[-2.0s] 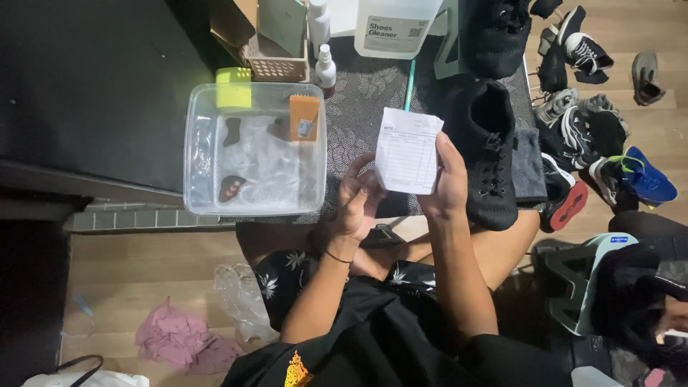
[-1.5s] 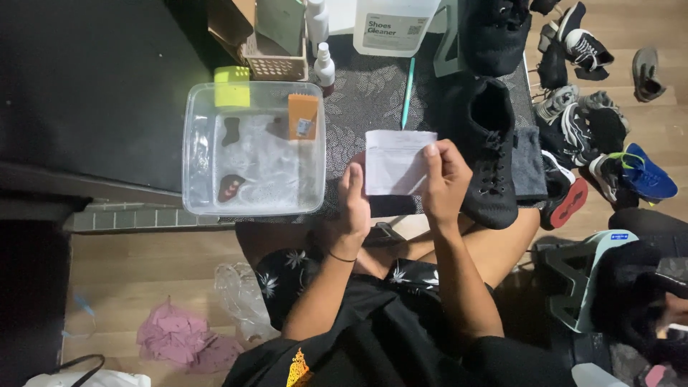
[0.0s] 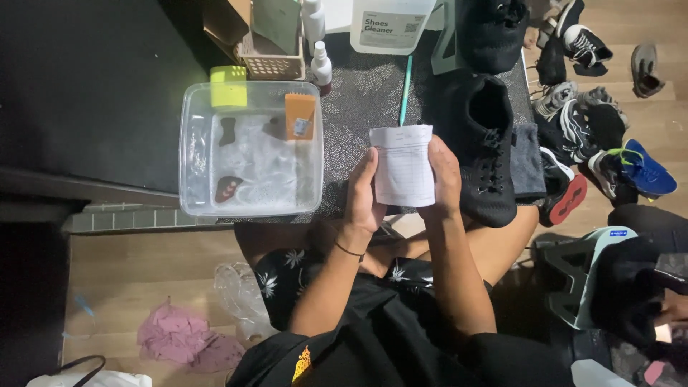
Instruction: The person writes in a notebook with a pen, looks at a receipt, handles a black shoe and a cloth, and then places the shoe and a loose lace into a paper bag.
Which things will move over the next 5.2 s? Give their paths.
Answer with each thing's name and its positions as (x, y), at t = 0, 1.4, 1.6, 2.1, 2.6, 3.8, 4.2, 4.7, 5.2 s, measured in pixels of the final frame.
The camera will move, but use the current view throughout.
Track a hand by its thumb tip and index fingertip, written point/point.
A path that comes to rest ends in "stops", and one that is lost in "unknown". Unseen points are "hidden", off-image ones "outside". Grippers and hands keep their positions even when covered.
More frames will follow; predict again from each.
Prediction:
white receipt sheet: (403, 166) (401, 168) (396, 164) (391, 155) (387, 153) (405, 122) (410, 84) (436, 103) (454, 121)
left hand: (372, 151)/(387, 147) (372, 156)/(377, 149) (368, 155)/(377, 146) (371, 157)/(368, 152) (369, 158)/(362, 150) (359, 160)/(353, 146) (360, 163)/(355, 147) stops
right hand: (438, 145)/(419, 146) (436, 142)/(424, 156) (435, 141)/(424, 158) (419, 142)/(413, 159) (410, 143)/(405, 152) (439, 130)/(427, 111) (449, 116)/(438, 83) (490, 110)/(467, 93) (467, 142)/(470, 122)

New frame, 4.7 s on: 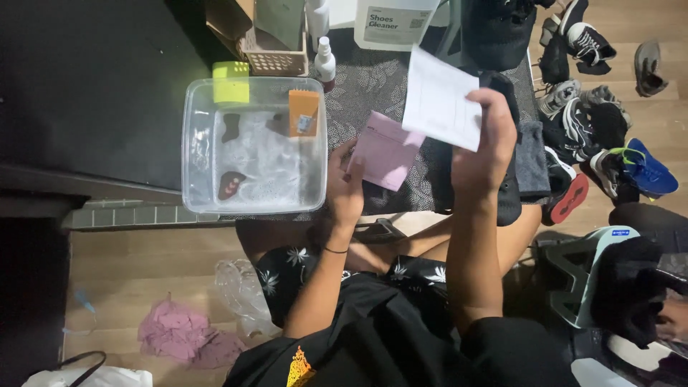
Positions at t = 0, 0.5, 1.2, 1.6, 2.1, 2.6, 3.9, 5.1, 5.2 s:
white receipt sheet: (442, 99) (459, 118) (449, 132) (399, 131) (382, 143) (379, 147) (392, 137) (391, 108) (388, 81)
pink receipt copy: (386, 151) (382, 151) (379, 148) (365, 145) (355, 129) hidden (357, 144) (358, 110) (355, 84)
left hand: (362, 158)/(356, 142) (358, 158)/(356, 147) (372, 164)/(363, 137) (371, 170)/(363, 147) (375, 165)/(361, 139) (373, 158)/(350, 130) (365, 156)/(352, 139) (362, 153)/(339, 140) (361, 156)/(340, 139)
right hand: (497, 107)/(474, 89) (473, 140)/(476, 119) (459, 152)/(472, 127) (408, 146)/(418, 119) (387, 165)/(407, 127) (386, 169)/(418, 121) (394, 153)/(406, 134) (402, 115)/(403, 106) (402, 87)/(402, 76)

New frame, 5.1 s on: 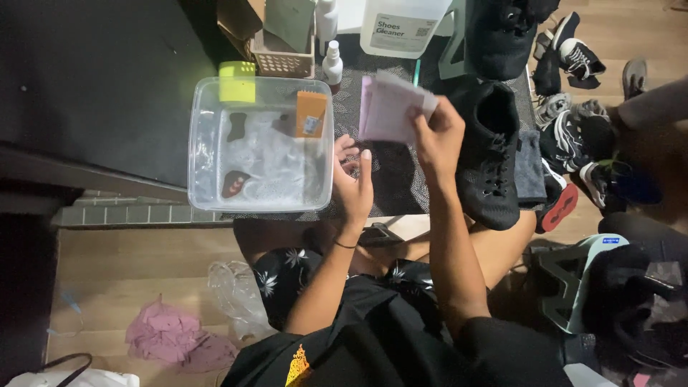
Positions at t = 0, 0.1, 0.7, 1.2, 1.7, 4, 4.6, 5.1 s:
white receipt sheet: (398, 109) (396, 83) (386, 69) (385, 64) (386, 63) (386, 72) stops
pink receipt copy: (368, 109) (365, 83) (359, 71) stops
brown paper bag: (239, 24) (239, 24) (239, 24) (239, 24) (239, 24) hidden (433, 132) (483, 120)
left hand: (369, 151)/(346, 138) (368, 154)/(348, 137) (372, 157)/(356, 137) (372, 156)/(358, 137) (373, 156)/(359, 136) (377, 159)/(367, 137) (377, 167)/(385, 162) (375, 177)/(400, 162)
right hand: (409, 115)/(411, 106) (409, 89)/(409, 77) (405, 73)/(413, 58) (402, 69)/(415, 50) (401, 69)/(421, 46) unknown

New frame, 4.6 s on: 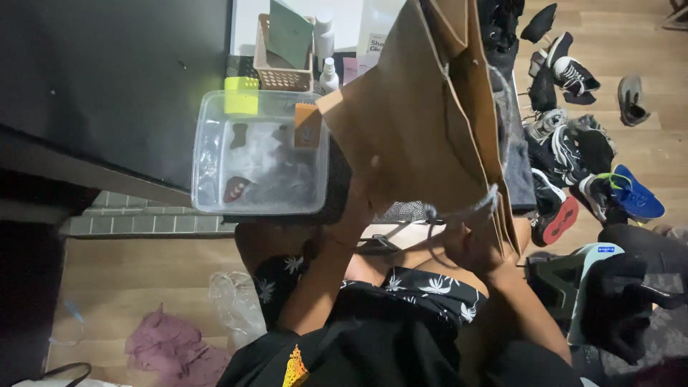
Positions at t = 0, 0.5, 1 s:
brown paper bag: (425, 134) (467, 121) (476, 137)
left hand: (373, 170)/(380, 165) (370, 178)/(393, 163) (381, 184)/(392, 173)
right hand: (460, 216)/(466, 196) (578, 180)/(607, 133) (551, 166)/(584, 149)

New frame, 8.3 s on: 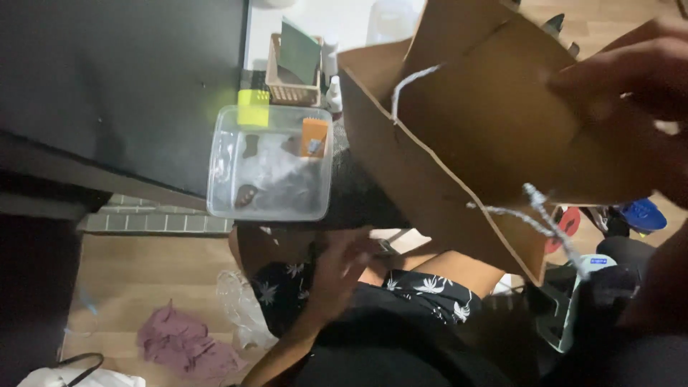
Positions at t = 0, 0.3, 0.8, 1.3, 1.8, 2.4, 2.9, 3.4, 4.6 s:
brown paper bag: (473, 140) (467, 124) (446, 154) (457, 170) (462, 152) (454, 177) (435, 150) (414, 154) (440, 112)
left hand: (367, 259)/(371, 231) (284, 239)/(285, 225) (356, 54)/outside (379, 11)/outside (340, 5)/outside (282, 65)/(386, 74) (283, 56)/(348, 69) (273, 70)/(334, 77) (273, 33)/(325, 9)
right hand: (593, 101)/(574, 84) (594, 106)/(584, 68) (532, 136)/(509, 116) (552, 179)/(531, 135) (565, 250)/(560, 117) (568, 128)/(526, 127) (551, 142)/(523, 119) (487, 240)/(476, 195) (561, 106)/(579, 88)

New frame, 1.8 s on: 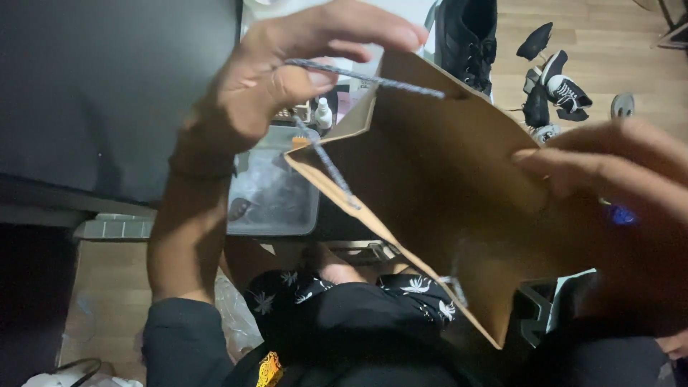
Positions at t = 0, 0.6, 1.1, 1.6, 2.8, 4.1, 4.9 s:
brown paper bag: (430, 193) (417, 219) (406, 191) (390, 192) (414, 156) stops
left hand: (319, 83)/(398, 44) (272, 129)/(358, 135) (277, 112)/(331, 123) (269, 121)/(321, 127) (267, 97)/(312, 75) (309, 146)/(323, 107) (329, 207)/(319, 162)
right hand: (534, 278)/(523, 161) (519, 178)/(487, 172) (511, 185)/(485, 165) (454, 269)/(448, 227) (526, 150)/(542, 134) (532, 225)/(525, 153) (533, 217)/(522, 189)

